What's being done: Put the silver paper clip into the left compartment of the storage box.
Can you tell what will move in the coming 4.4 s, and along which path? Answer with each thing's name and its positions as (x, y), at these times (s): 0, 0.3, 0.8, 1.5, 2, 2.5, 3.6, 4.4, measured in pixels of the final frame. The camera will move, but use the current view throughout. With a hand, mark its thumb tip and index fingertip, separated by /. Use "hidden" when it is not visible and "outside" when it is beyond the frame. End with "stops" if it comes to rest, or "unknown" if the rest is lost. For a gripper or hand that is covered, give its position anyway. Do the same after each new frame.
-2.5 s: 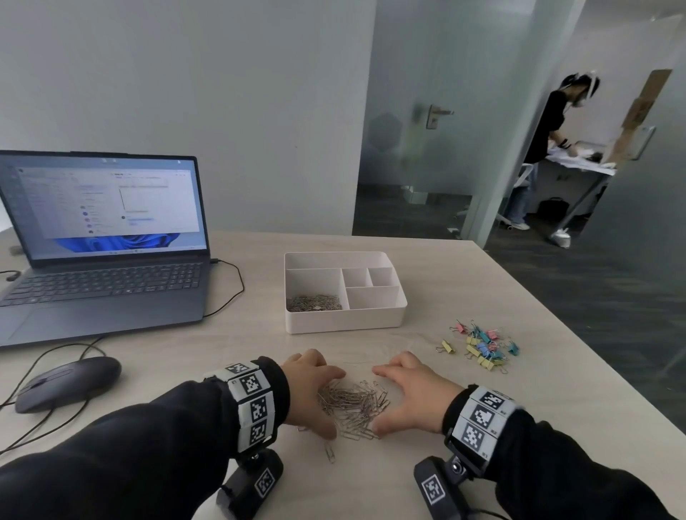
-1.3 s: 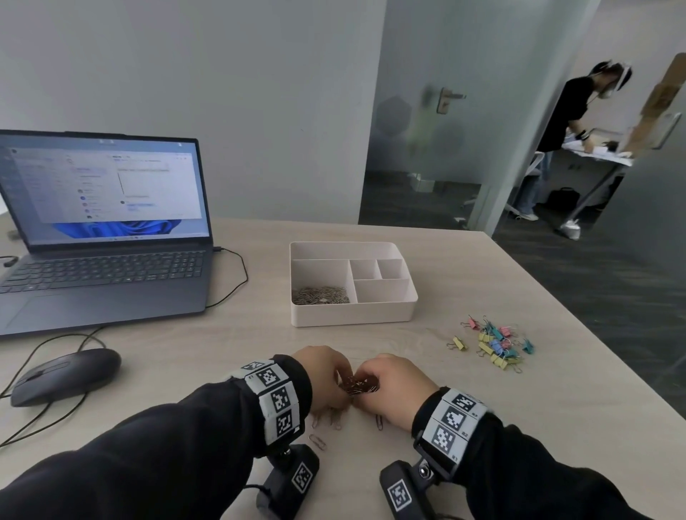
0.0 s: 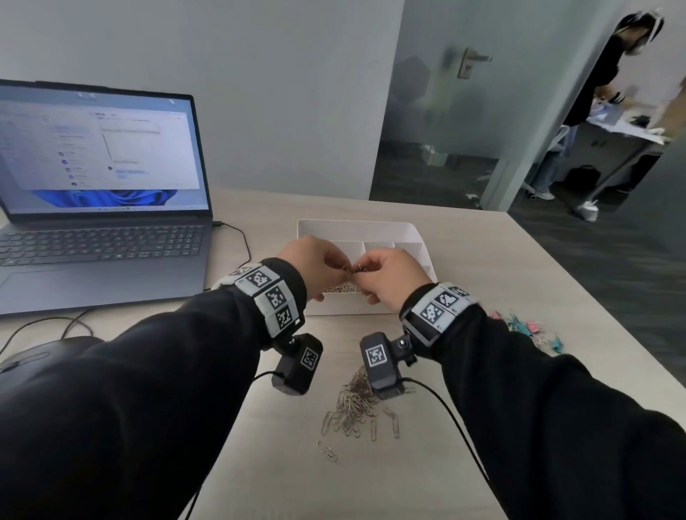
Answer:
bunch of silver paper clips: (352, 272) (339, 265) hidden hidden hidden hidden hidden hidden
bunch of silver paper clips: (355, 405) (355, 405) (355, 405) (355, 405) (355, 405) (364, 388) (352, 280) (348, 282)
left hand: (350, 272)/(352, 270) (333, 265)/(338, 261) (336, 296)/(335, 295) (348, 430)/(338, 416) (350, 429)/(353, 357) (365, 397)/(365, 377) (341, 285)/(339, 284) (338, 281)/(339, 281)
right hand: (352, 280)/(352, 276) (339, 272)/(337, 267) (359, 310)/(356, 309) (379, 423)/(373, 402) (373, 446)/(381, 356) (364, 401)/(365, 376) (360, 301)/(361, 298) (362, 286)/(360, 275)

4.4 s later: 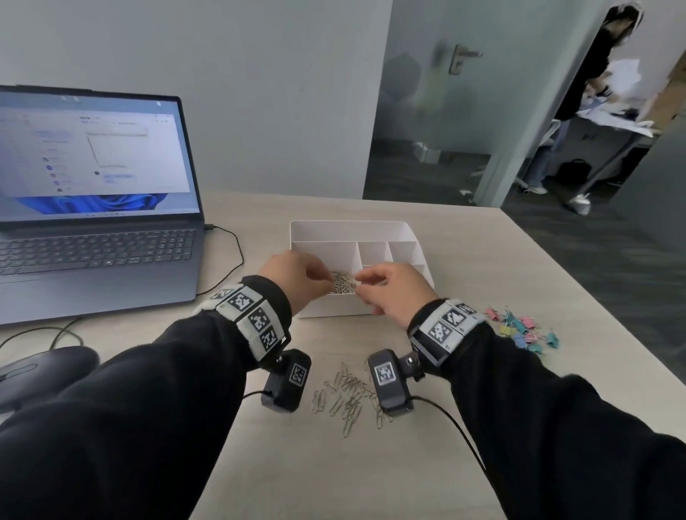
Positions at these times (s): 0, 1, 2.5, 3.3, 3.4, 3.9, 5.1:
silver paper clips: hidden (357, 401) (351, 351) (324, 278) hidden hidden hidden
silver paper clips: hidden hidden hidden hidden hidden (345, 404) (365, 396)
left hand: (332, 282)/(333, 282) (354, 386)/(341, 348) (347, 363)/(347, 356) (324, 276)/(327, 278) (320, 294)/(324, 296) (319, 380)/(319, 377) (360, 395)/(365, 387)
right hand: (356, 287)/(354, 276) (359, 390)/(372, 339) (369, 379)/(365, 381) (350, 271)/(350, 274) (340, 271)/(339, 273) (379, 323)/(375, 318) (371, 400)/(360, 376)

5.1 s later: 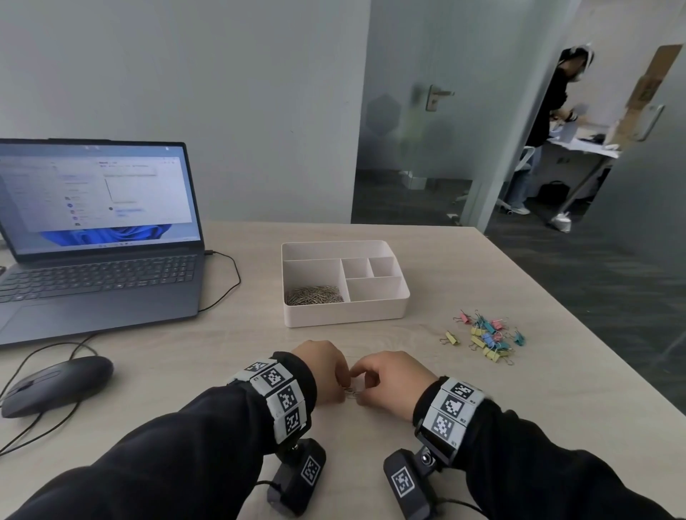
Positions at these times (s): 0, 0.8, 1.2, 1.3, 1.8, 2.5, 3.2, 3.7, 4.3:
silver paper clips: (349, 391) (342, 384) (319, 297) (313, 286) hidden hidden hidden hidden hidden
silver paper clip: hidden (353, 389) (350, 347) (346, 342) (329, 280) hidden hidden hidden hidden
silver paper clip: hidden hidden (332, 389) (332, 389) (332, 389) (332, 389) (336, 401) (316, 309) hidden
silver paper clips: hidden hidden (354, 393) (354, 393) (354, 393) (354, 393) (355, 405) (344, 319) hidden
left hand: (345, 390)/(350, 384) (337, 383)/(343, 382) (318, 306)/(319, 300) (315, 288)/(314, 283) (309, 282)/(312, 285) (334, 378)/(329, 375) (336, 394)/(331, 390) (319, 309)/(317, 307) (313, 301)/(317, 300)
right hand: (354, 393)/(345, 375) (356, 386)/(353, 387) (350, 349)/(353, 350) (347, 344)/(351, 345) (332, 278)/(332, 280) (351, 369)/(354, 366) (363, 402)/(358, 401) (345, 321)/(347, 320) (371, 301)/(363, 295)

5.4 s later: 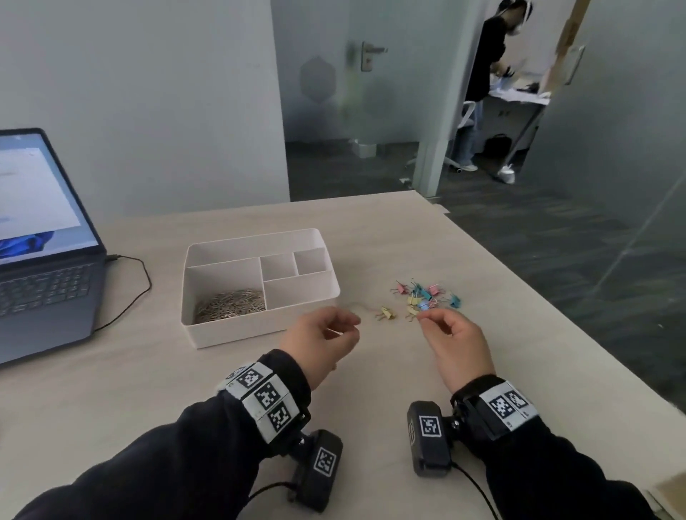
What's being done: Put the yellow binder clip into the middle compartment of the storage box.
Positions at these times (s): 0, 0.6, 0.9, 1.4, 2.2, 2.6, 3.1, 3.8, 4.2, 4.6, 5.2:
bunch of yellow binder clips: (414, 311) (414, 311) (414, 311) (426, 323) (404, 344) (404, 360) (427, 341) (334, 283) (322, 295) (317, 297) (308, 299)
yellow binder clips: (386, 313) (386, 313) (389, 316) (395, 321) (393, 340) (393, 355) (390, 368) (348, 379) (326, 326) (307, 284) hidden
yellow binder clip: hidden hidden hidden hidden hidden hidden hidden (411, 377) (411, 377) (392, 365) (364, 347)
left hand: (353, 332)/(359, 324) (415, 322)/(415, 285) (416, 321)/(424, 288) (412, 329)/(421, 308) (406, 355)/(414, 328) (403, 365)/(416, 353) (385, 360)/(400, 364) (350, 361)/(354, 357) (318, 320)/(328, 320) (303, 277)/(310, 275) (298, 289)/(308, 289)
right hand: (423, 321)/(415, 318) (445, 327)/(438, 309) (446, 327)/(435, 313) (442, 328)/(431, 305) (424, 349)/(413, 331) (422, 347)/(416, 340) (439, 337)/(431, 335) (349, 283)/(339, 279) (330, 279)/(318, 279) (372, 315)/(375, 321) (363, 342)/(358, 339)

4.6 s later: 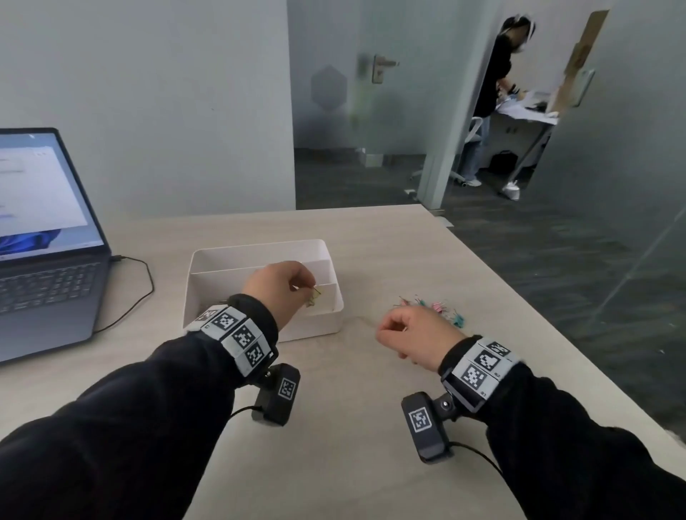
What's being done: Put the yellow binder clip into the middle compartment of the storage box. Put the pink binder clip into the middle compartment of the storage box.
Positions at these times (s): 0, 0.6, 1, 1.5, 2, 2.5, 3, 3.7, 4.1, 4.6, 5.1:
bunch of yellow binder clips: (319, 309) (309, 311) (303, 312) stops
yellow binder clip: (393, 385) (365, 365) (320, 295) hidden hidden hidden hidden hidden hidden hidden hidden
bunch of pink binder clips: (405, 304) (405, 304) (405, 304) (405, 304) (405, 304) (405, 304) (405, 303) (399, 323) (391, 321) (366, 315) (387, 323)
pink binder clip: (440, 324) (440, 324) (440, 324) (440, 324) (440, 324) (440, 324) (440, 324) (434, 330) (415, 337) (391, 344) hidden
left hand: (307, 289)/(314, 288) (302, 301)/(312, 302) (291, 299)/(298, 299) (374, 324)/(382, 322) (405, 328)/(422, 312) (410, 319)/(419, 298) (402, 315)/(413, 299) (403, 322)/(402, 312) (401, 334)/(397, 302) (377, 322)/(380, 307) (401, 327)/(400, 311)
right hand: (375, 332)/(377, 338) (364, 359)/(360, 355) (324, 290)/(320, 287) (457, 331)/(453, 328) (452, 335)/(435, 317) (455, 308)/(443, 298) (447, 310)/(441, 306) (441, 327)/(437, 322) (399, 320)/(399, 317) (425, 308)/(423, 312) (431, 335)/(426, 333)

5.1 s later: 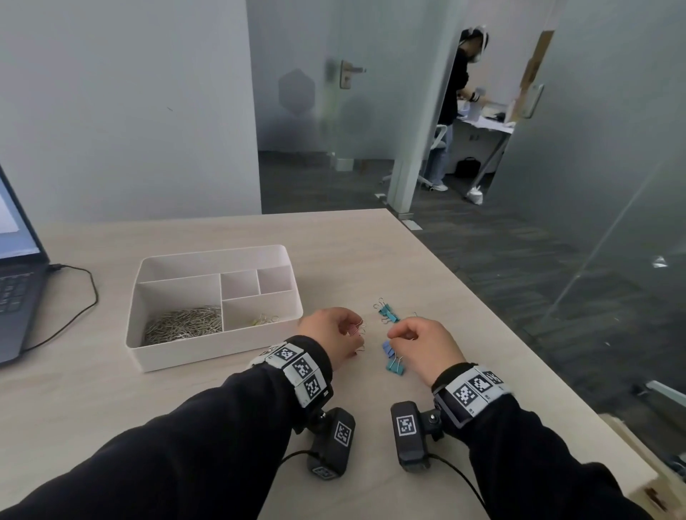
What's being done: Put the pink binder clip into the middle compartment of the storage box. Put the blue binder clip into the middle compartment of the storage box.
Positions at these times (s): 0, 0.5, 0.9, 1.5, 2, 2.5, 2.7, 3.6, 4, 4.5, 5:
bunch of pink binder clips: (348, 329) (314, 313) (287, 301) (245, 281) hidden hidden hidden hidden hidden hidden hidden
blue binder clip: (388, 350) (381, 334) (346, 322) (263, 275) hidden hidden hidden hidden hidden hidden hidden
bunch of teal binder clips: (388, 313) (388, 313) (388, 313) (388, 313) (388, 313) (388, 313) (388, 313) (379, 352) (347, 326) (260, 253) hidden
left hand: (362, 333)/(361, 317) (359, 355)/(369, 353) (327, 357)/(333, 354) (249, 272)/(251, 269) (269, 276)/(272, 269) (402, 359)/(380, 305) (411, 377)/(390, 299) (391, 362)/(379, 350) (350, 330)/(342, 324) (258, 238)/(254, 246) (264, 255)/(253, 248)
right hand: (392, 340)/(386, 337) (387, 326)/(381, 323) (356, 314)/(352, 312) (282, 269)/(273, 264) (329, 275)/(320, 272) (445, 329)/(438, 319) (426, 333)/(423, 308) (392, 366)/(379, 345) (347, 336)/(344, 323) (275, 252)/(276, 253) (286, 259)/(280, 256)

